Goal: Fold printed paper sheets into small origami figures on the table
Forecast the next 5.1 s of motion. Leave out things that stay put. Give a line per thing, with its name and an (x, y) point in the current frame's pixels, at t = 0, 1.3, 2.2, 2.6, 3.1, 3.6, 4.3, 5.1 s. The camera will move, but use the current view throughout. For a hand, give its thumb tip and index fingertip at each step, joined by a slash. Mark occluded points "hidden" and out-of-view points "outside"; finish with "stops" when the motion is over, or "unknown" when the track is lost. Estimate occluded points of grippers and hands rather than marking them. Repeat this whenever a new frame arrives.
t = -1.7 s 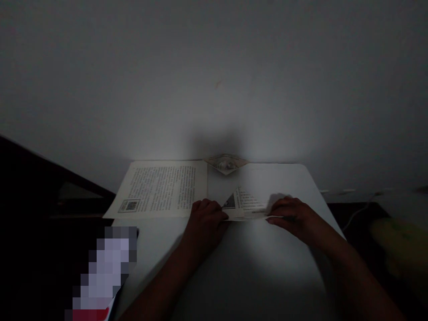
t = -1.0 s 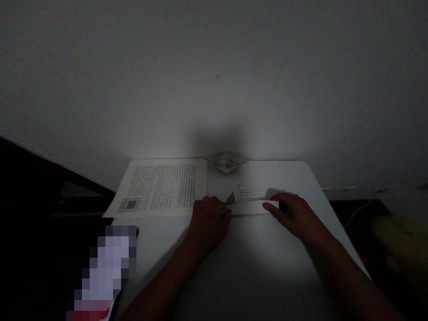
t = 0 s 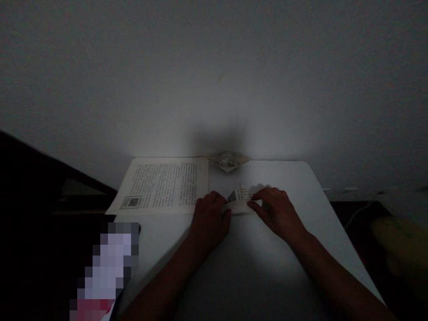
partly folded printed paper sheet: (242, 200) (243, 189) (248, 189) stops
left hand: (227, 211)/(227, 206) (228, 203)/(227, 190) (231, 208)/(234, 197) (248, 226)/(255, 215) (251, 226)/(254, 214) (249, 228)/(251, 216) (234, 224)/(233, 220) (240, 225)/(236, 218)
right hand: (251, 204)/(252, 202) (240, 226)/(234, 213) (244, 223)/(241, 208) (260, 215)/(253, 198) (263, 201)/(271, 204) (260, 210)/(262, 203) (261, 213)/(258, 202) (260, 214)/(259, 205)

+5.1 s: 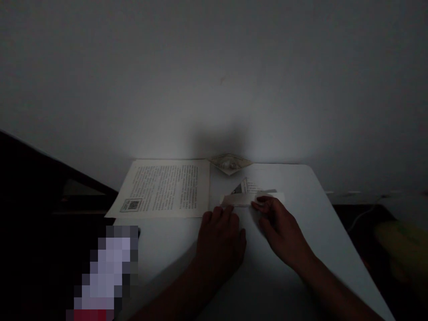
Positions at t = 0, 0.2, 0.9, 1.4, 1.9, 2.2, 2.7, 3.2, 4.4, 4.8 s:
partly folded printed paper sheet: (249, 193) (249, 194) (249, 192) (249, 193) (249, 192) (248, 192) (247, 193) (247, 194) (256, 204) (252, 211)
left hand: (241, 230)/(237, 223) (244, 234)/(242, 226) (241, 229)/(237, 223) (234, 230)/(227, 222) (248, 234)/(250, 209) (252, 238)/(250, 209) (255, 235)/(248, 208) (250, 232)/(245, 209) (254, 240)/(259, 225) (231, 215)/(232, 209)
right hand: (262, 218)/(261, 210) (261, 218)/(259, 209) (261, 218)/(259, 212) (262, 218)/(262, 214) (254, 228)/(246, 216) (258, 228)/(249, 217) (276, 228)/(275, 221) (276, 197)/(277, 193) (265, 197)/(266, 186) (273, 214)/(269, 207)

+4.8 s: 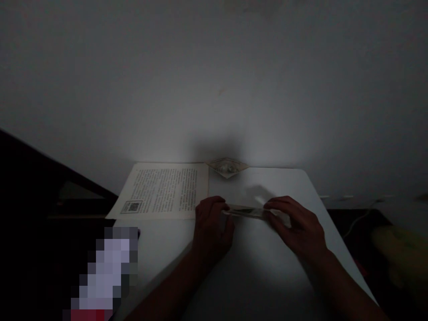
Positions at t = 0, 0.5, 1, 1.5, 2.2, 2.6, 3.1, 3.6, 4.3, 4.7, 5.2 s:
left hand: (229, 215)/(230, 210) (226, 226)/(234, 212) (219, 225)/(235, 208) (226, 223)/(236, 207) (234, 221)/(237, 218) (234, 216)/(236, 215) (228, 214)/(233, 213) (224, 213)/(229, 212) (239, 224)/(234, 209) stops
right hand: (269, 214)/(265, 208) (276, 231)/(263, 218) (269, 224)/(257, 218) (262, 221)/(256, 217) (248, 222)/(241, 215) (248, 222)/(241, 216) (247, 223)/(235, 215) stops

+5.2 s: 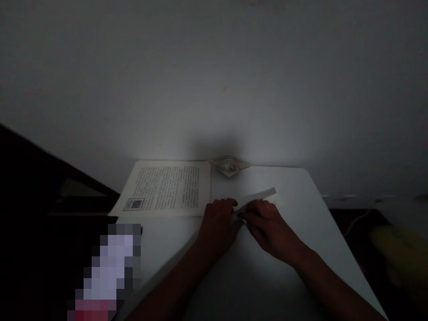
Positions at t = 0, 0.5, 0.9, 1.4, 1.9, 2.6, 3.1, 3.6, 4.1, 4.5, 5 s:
partly folded printed paper sheet: (245, 210) (245, 210) (244, 210) (245, 209) (252, 207) (229, 203) (219, 198) (225, 202) (223, 205) stops
left hand: (238, 221)/(238, 207) (234, 216)/(233, 205) (224, 212)/(233, 204) (226, 208)/(231, 201) (219, 197)/(216, 191) (247, 213)/(246, 225) (235, 206)/(234, 233) (242, 212)/(242, 230) unknown
right hand: (250, 225)/(237, 214) (249, 225)/(236, 214) (249, 224)/(236, 215) (255, 220)/(246, 216) (273, 198)/(275, 187) (258, 206)/(260, 203) (257, 220)/(250, 212) (253, 215)/(253, 217) (251, 218)/(268, 208) (254, 216)/(265, 205) (251, 219)/(247, 224)

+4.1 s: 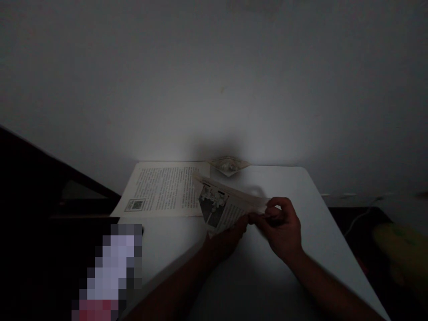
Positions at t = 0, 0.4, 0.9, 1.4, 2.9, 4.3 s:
partly folded printed paper sheet: (222, 205) (222, 203) (221, 202) (223, 201) (245, 196) (248, 193)
right hand: (251, 217)/(267, 208) (253, 216)/(264, 204) (250, 219)/(247, 223) (252, 217)/(248, 232) (279, 200)/(279, 204) (274, 201)/(292, 212)

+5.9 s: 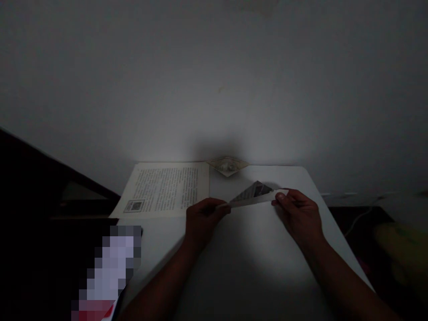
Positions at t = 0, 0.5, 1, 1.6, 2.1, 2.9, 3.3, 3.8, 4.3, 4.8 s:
partly folded printed paper sheet: (254, 194) (253, 212) (245, 213) (253, 204) (251, 207) (254, 213) (250, 214) (240, 215) (238, 218) (239, 220)
left hand: (230, 208)/(226, 206) (231, 225)/(239, 223) (236, 227)/(238, 227) (242, 232)/(247, 221) (242, 234)/(248, 222) (237, 233)/(234, 239) (229, 237)/(232, 232) (231, 235)/(234, 226) (227, 228)/(227, 235) (225, 231)/(224, 237)
right hand: (277, 196)/(277, 194) (263, 205)/(261, 198) (252, 216)/(248, 208) (250, 222)/(239, 210) (250, 207)/(252, 188) (252, 203)/(257, 182) (252, 203)/(256, 182) (240, 220)/(237, 201) (239, 220)/(237, 200) (242, 224)/(235, 207)

